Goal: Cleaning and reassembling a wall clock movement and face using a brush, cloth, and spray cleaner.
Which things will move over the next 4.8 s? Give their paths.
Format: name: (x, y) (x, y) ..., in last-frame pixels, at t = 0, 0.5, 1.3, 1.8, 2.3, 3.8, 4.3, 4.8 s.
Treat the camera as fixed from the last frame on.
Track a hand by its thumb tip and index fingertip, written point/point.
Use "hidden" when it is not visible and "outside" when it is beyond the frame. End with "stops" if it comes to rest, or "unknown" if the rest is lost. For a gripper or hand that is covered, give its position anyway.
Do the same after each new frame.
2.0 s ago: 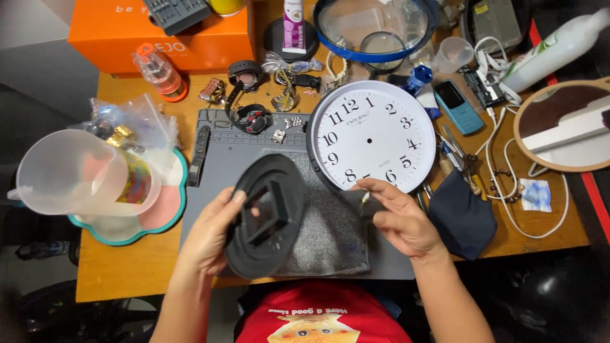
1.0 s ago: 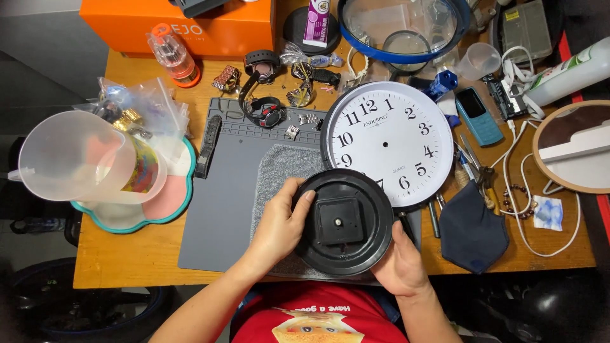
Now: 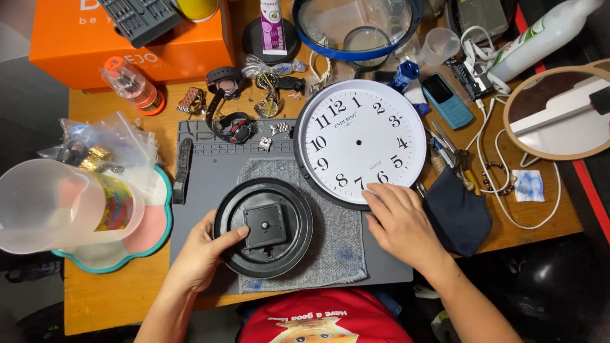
round black plastic cover: (263, 228) (303, 207) (311, 209) (321, 207) (331, 204) hidden hidden hidden
square black clock movement: (265, 226) (301, 207) (309, 212) hidden hidden hidden hidden hidden
white wall clock face: (359, 143) (371, 123) (408, 142) (268, 205) (226, 210) (316, 207) stops
pink-tipped brush: (378, 220) (378, 220) (378, 220) (378, 220) (387, 185) (393, 187) stops
left hand: (245, 229)/(242, 213) (288, 207)/(278, 194) (288, 209)/(268, 177) (201, 233)/(188, 201) (164, 235)/(161, 206) (254, 211)/(253, 194) (253, 208)/(254, 193) (253, 206)/(250, 188)
right hand: (370, 213)/(365, 193) (388, 206)/(385, 188) (430, 289)/(433, 253) (364, 289)/(357, 279) (395, 197)/(385, 188) (374, 217)/(384, 189) stops

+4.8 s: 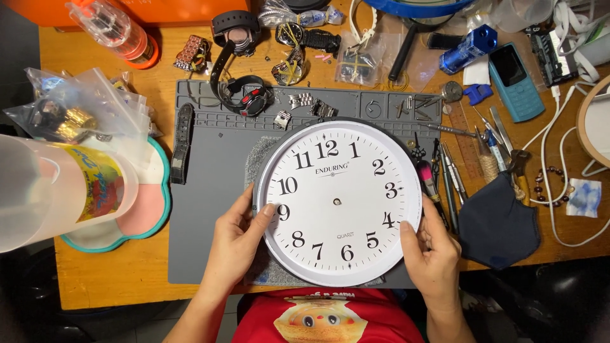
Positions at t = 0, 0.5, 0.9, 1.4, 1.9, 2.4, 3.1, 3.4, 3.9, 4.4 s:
white wall clock face: (336, 202) (337, 201) (338, 201) (338, 202) (340, 203) (333, 200) (339, 204) (332, 205) (326, 210) (327, 206)
pink-tipped brush: (431, 188) (431, 188) (431, 188) (431, 188) (431, 188) (449, 195) (520, 181) stops
left hand: (270, 208)/(266, 180) (267, 205)/(266, 178) (266, 198)/(265, 176) (265, 199)/(265, 177) (269, 203)/(265, 179) (267, 199)/(263, 180) (277, 213)/(277, 194) (270, 216)/(272, 196) (263, 218)/(264, 196) (258, 215)/(265, 199)
right hand: (406, 227)/(423, 195) (405, 230)/(423, 202) (402, 234)/(423, 206) (402, 238)/(422, 212) (409, 238)/(424, 215) (444, 211)/(455, 194) (412, 228)/(422, 194) (402, 229)/(408, 194) (406, 224)/(404, 196) (416, 154)/(418, 139)

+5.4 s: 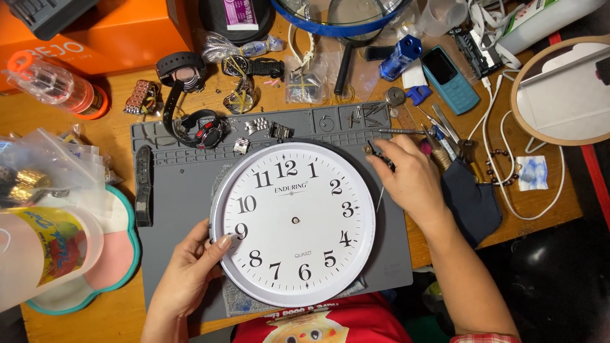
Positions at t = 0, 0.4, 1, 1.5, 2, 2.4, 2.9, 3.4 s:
small brass washer: (368, 150) (367, 149) (365, 149) (293, 222) stops
left hand: (226, 240)/(232, 218) (226, 240)/(231, 219) (225, 240)/(231, 220) (227, 238)/(229, 216) (226, 239)/(230, 216) (226, 241)/(232, 219) (226, 240)/(232, 216) (213, 242)/(203, 218)
right hand: (371, 159)/(375, 141) (368, 156)/(368, 143) (367, 155)/(370, 147) (294, 224)/(290, 221) (290, 227)/(284, 220) (383, 148)/(380, 142) (362, 154)/(366, 150) (367, 151)/(368, 146)

